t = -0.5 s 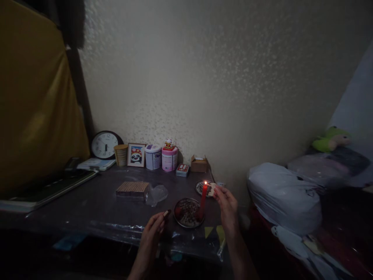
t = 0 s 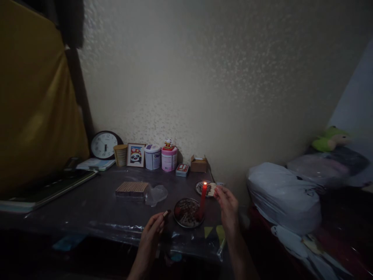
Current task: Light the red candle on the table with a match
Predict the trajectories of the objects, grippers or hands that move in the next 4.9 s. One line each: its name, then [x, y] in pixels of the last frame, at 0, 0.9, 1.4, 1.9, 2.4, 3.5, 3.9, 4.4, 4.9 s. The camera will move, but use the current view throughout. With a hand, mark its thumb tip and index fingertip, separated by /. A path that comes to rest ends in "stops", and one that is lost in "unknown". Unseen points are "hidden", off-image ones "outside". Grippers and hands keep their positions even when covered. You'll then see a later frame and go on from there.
wooden matchstick: [211, 185] [225, 186] [229, 189] [219, 198] [212, 196] [210, 195] hidden hidden hidden
small matchbox: [165, 215] [165, 214] [165, 214] [165, 214] [164, 214] [164, 214] [166, 216] [188, 240] [190, 250]
left hand: [163, 217]/[166, 213] [163, 217]/[166, 214] [161, 217]/[165, 214] [162, 217]/[165, 214] [161, 216]/[165, 213] [161, 216]/[165, 214] [162, 217]/[165, 216] [181, 244]/[183, 238] [188, 262]/[189, 247]
right hand: [217, 189]/[216, 188] [232, 187]/[231, 189] [232, 193]/[234, 192] [223, 199]/[222, 201] [215, 195]/[214, 197] [212, 195]/[213, 196] [223, 195]/[224, 196] [203, 241]/[198, 240] [194, 257]/[194, 248]

